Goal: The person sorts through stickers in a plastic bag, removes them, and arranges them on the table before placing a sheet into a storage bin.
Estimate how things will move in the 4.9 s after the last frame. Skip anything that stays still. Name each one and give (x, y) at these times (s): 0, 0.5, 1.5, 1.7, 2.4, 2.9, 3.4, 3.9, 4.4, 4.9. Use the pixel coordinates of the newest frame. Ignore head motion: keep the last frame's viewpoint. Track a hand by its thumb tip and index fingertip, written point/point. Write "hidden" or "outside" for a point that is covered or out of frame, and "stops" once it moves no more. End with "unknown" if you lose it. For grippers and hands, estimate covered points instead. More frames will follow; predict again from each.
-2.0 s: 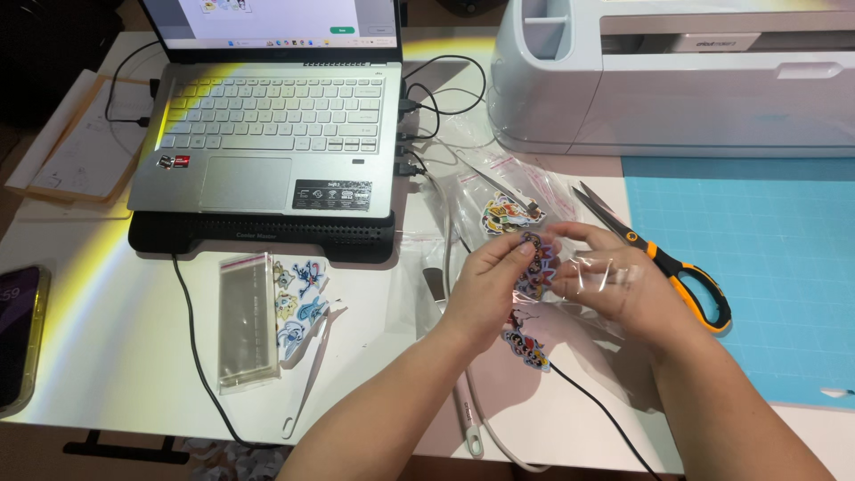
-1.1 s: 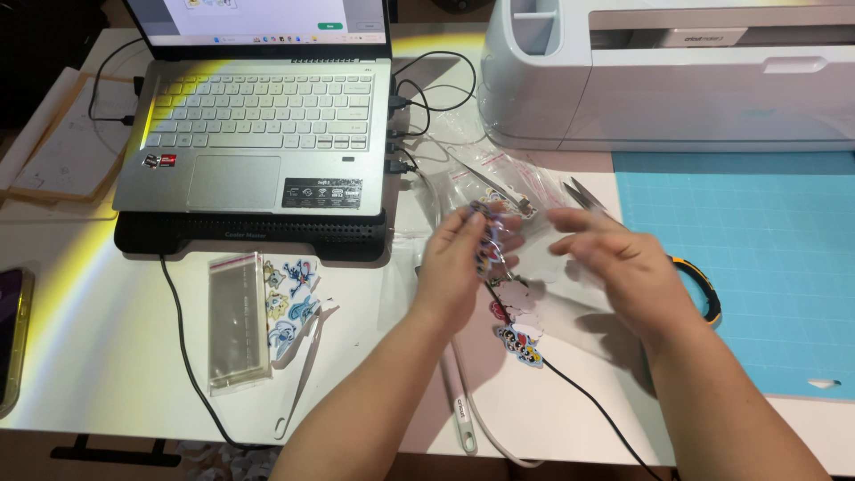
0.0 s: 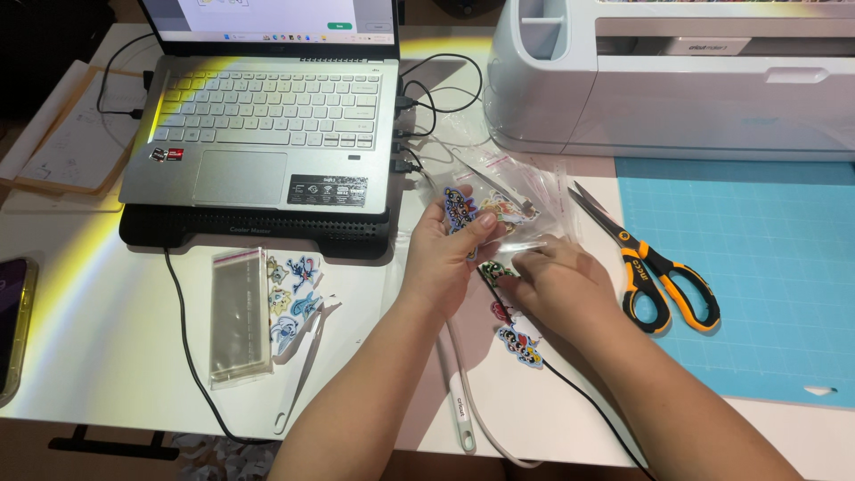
clear plastic sticker bag: (492, 215) (490, 215) (505, 221) (511, 224) (541, 255) (551, 264) (562, 269) (565, 273) (552, 273) (504, 232)
large green Buttercup sticker: (494, 274) (525, 280) (591, 233) (573, 238) (540, 261) (555, 264) (537, 267) (519, 283) (506, 278) (470, 243)
left hand: (496, 217)/(471, 192) (491, 217)/(469, 195) (501, 225)/(483, 211) (510, 232)/(492, 215) (532, 245)/(522, 227) (527, 248)/(535, 252) (531, 247)/(540, 253) (524, 239)/(538, 254) (514, 237)/(531, 250) (459, 201)/(487, 204)
right hand: (510, 279)/(510, 261) (537, 283)/(544, 270) (608, 238)/(614, 236) (589, 245)/(597, 239) (549, 275)/(547, 269) (568, 271)/(568, 272) (554, 282)/(555, 266) (555, 282)/(535, 270) (562, 289)/(522, 282) (531, 301)/(521, 277)

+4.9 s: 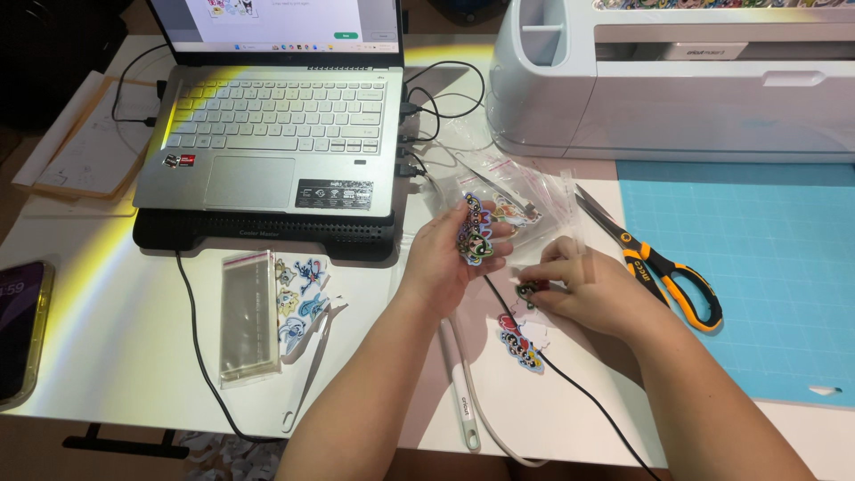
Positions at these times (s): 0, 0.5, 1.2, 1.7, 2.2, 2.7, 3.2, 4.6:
clear plastic sticker bag: (508, 234) (513, 235) (544, 248) (556, 253) (551, 249) (560, 261) (567, 263) (553, 265)
large green Buttercup sticker: (474, 244) (483, 250) (502, 272) (508, 273) (514, 274) (520, 275) (525, 278) (507, 274)
green Buttercup sticker: (526, 291) (539, 288) (573, 248) (548, 260) (540, 254) (550, 255) (542, 250) (522, 243)
left hand: (464, 203)/(491, 207) (490, 221)/(497, 214) (516, 243)/(522, 233) (532, 254)/(533, 241) (533, 252)/(525, 229) (529, 239)/(542, 232) (529, 244)/(544, 248) (507, 233)/(517, 240)
right hand: (535, 301)/(525, 279) (554, 288)/(550, 281) (582, 250)/(599, 241) (557, 259)/(580, 244) (568, 259)/(571, 241) (551, 272)/(554, 263) (551, 268)/(561, 257) (556, 285)/(524, 265)

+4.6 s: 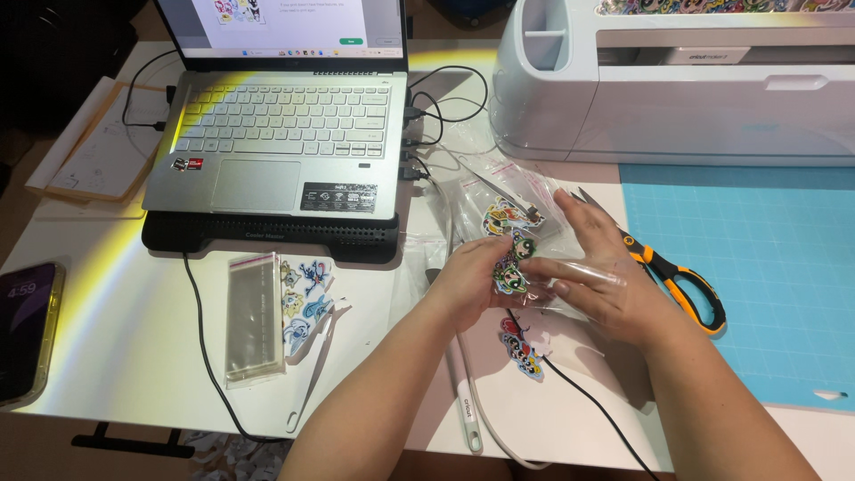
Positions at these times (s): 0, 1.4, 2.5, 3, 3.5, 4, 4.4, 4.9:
clear plastic sticker bag: (554, 267) (505, 227) (545, 254) (550, 256) (543, 251) (556, 265) (562, 270) (566, 271)
large green Buttercup sticker: (509, 277) (472, 240) (507, 275) (515, 279) (510, 275) (518, 280) (524, 287) (526, 285)
green Buttercup sticker: (524, 246) (464, 201) hidden (516, 235) (507, 230) (519, 238) stops
red and pink Blossom sticker: hidden (536, 289) (553, 261) (545, 263) (539, 257) (547, 264) (539, 269) (537, 262)
left hand: (509, 235)/(519, 242) (458, 203)/(481, 197) (517, 249)/(524, 239) (531, 257)/(537, 237) (527, 255)/(530, 227) (519, 237)/(545, 233) (529, 244)/(548, 244) (525, 240)/(547, 243)
right hand: (557, 287)/(526, 267) (543, 302)/(533, 274) (557, 264)/(570, 246) (559, 266)/(572, 252) (549, 280)/(552, 260) (562, 272)/(558, 271) (554, 280)/(551, 270) (551, 272)/(551, 260)

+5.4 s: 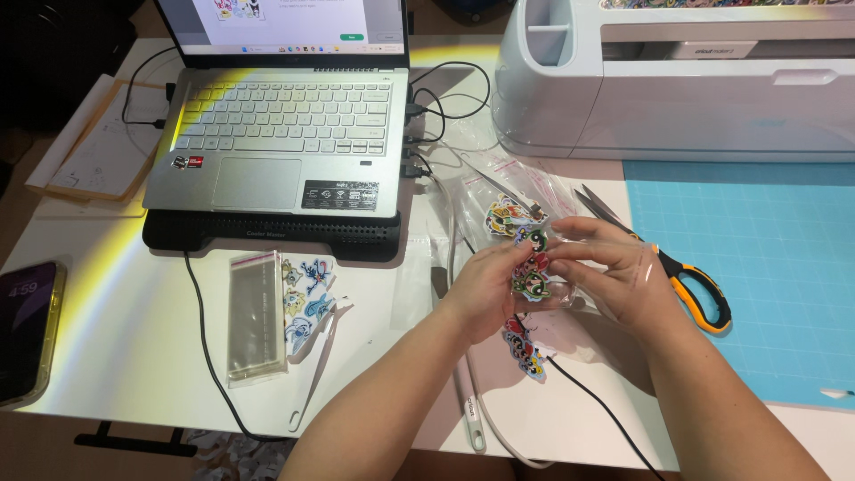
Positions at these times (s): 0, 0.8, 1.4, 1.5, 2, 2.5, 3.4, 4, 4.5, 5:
clear plastic sticker bag: (572, 270) (496, 215) (506, 222) (507, 222) (504, 220) (510, 223) stops
large green Buttercup sticker: (530, 285) (471, 234) (479, 239) (478, 240) (478, 238) (481, 242) stops
green Buttercup sticker: (532, 239) (454, 197) (465, 201) (465, 202) (466, 200) (469, 204) stops
red and pink Blossom sticker: (537, 263) (467, 214) (475, 219) (474, 219) (474, 218) (476, 221) stops
small green Buttercup sticker: hidden hidden hidden hidden hidden hidden (572, 299) (565, 301) (561, 282) (559, 283)
pink Blossom sticker with bow: hidden hidden (554, 308) (557, 312) (568, 326) stops
left hand: (531, 236)/(554, 244) (456, 203)/(479, 196) (463, 204)/(490, 197) (463, 204)/(490, 197) (461, 205)/(490, 198) (460, 203)/(494, 199) (460, 202)/(493, 201) (449, 200)/(495, 197) stops
right hand: (551, 268)/(548, 256) (549, 310)/(534, 289) (571, 307)/(555, 306) (567, 306)/(556, 307) (580, 298)/(564, 287) (573, 312)/(557, 285) (594, 283)/(581, 281) (572, 320)/(574, 300) (575, 280)/(557, 268) (570, 293)/(564, 270)

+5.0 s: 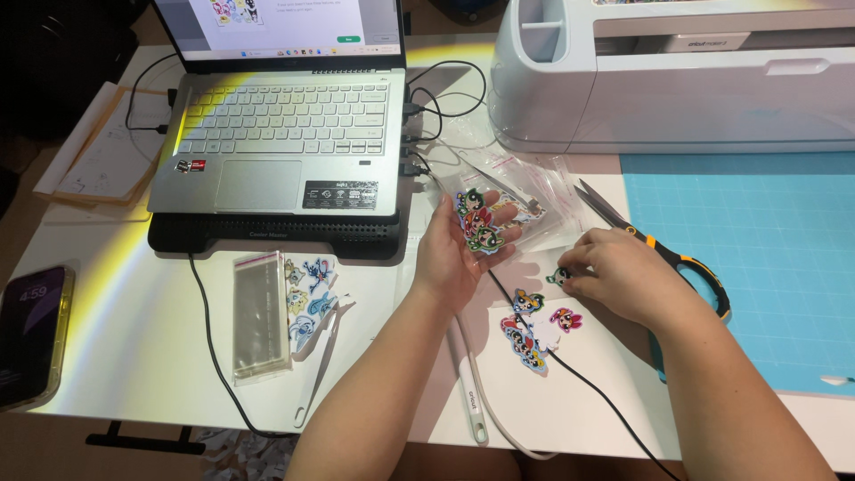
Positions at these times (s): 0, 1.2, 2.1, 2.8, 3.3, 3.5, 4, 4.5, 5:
clear plastic sticker bag: (512, 218) (515, 221) (552, 239) (572, 255) (574, 256) (573, 252) (575, 261) (529, 220) (521, 220)
large green Buttercup sticker: (485, 237) (487, 241) (520, 261) (532, 274) hidden hidden hidden (498, 239) (496, 239)
green Buttercup sticker: (473, 199) (476, 204) (516, 220) (539, 237) (539, 234) (538, 236) (540, 234) (487, 199) (485, 199)
red and pink Blossom sticker: (480, 216) (482, 221) (518, 239) (536, 253) (538, 253) (536, 254) (537, 253) (491, 217) (490, 216)
small green Buttercup sticker: (558, 277) (560, 291) (622, 228) (561, 272) (554, 274) (564, 260) (551, 281) hidden hidden
left hand: (445, 197)/(496, 193) (452, 201)/(500, 196) (515, 259)/(536, 212) (524, 274)/(553, 221) (525, 271)/(548, 216) (527, 271)/(549, 217) (526, 269)/(548, 217) (489, 231)/(498, 200) (487, 227)/(496, 201)
right hand: (569, 286)/(563, 263) (563, 295)/(560, 281) (635, 219)/(636, 219) (578, 263)/(575, 268) (569, 280)/(567, 276) (577, 265)/(579, 259) (558, 291)/(557, 285) (577, 243)/(573, 243) (535, 303)/(531, 296)

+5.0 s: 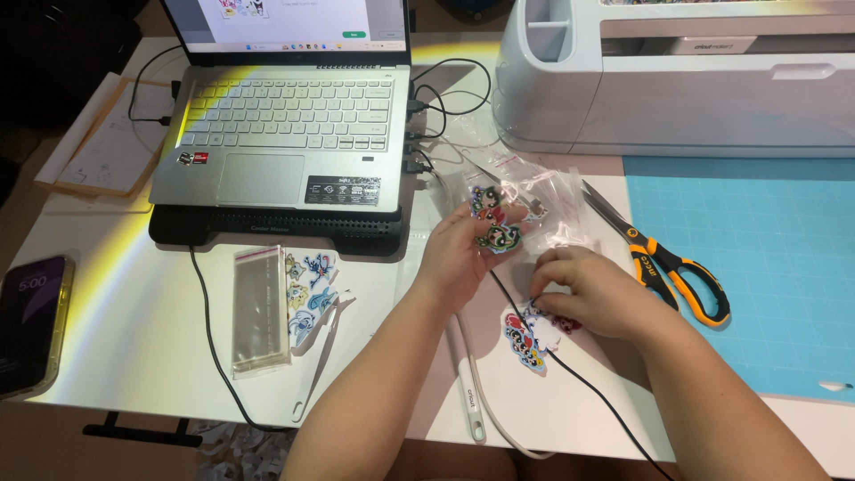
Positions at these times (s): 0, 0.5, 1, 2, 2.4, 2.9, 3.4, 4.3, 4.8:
clear plastic sticker bag: (524, 219) (541, 235) (564, 251) (567, 255) (569, 260) (495, 213) (501, 217) (502, 215) (522, 224)
large green Buttercup sticker: (498, 238) (515, 261) (533, 276) (531, 276) (535, 279) (474, 228) (478, 234) (478, 235) hidden
green Buttercup sticker: (488, 198) (504, 219) (525, 236) (529, 235) (535, 239) (451, 196) (461, 200) (460, 201) (483, 205)
red and pink Blossom sticker: (493, 215) (510, 237) (530, 255) (534, 254) (539, 256) (464, 209) hidden hidden hidden
blue and yellow Bubbles sticker: (533, 309) (598, 244) (562, 259) (557, 260) (558, 262) (482, 201) (490, 206) (493, 207) (512, 214)
red heart character sticker: (513, 325) (513, 325) (513, 325) (513, 325) (513, 325) (513, 325) (504, 324) (527, 289) (569, 240)
left hand: (490, 226)/(499, 200) (506, 255)/(527, 206) (522, 267)/(542, 217) (525, 264)/(536, 205) (523, 268)/(538, 215) (462, 217)/(458, 175) (470, 220)/(470, 184) (472, 218)/(474, 189) (483, 213)/(502, 187)
right hand: (536, 303)/(532, 296) (607, 241)/(607, 231) (565, 264)/(572, 241) (562, 271)/(563, 256) (561, 269)/(567, 262) (545, 318)/(532, 301) (526, 345)/(511, 319) (525, 292)/(524, 287) (570, 242)/(565, 222)

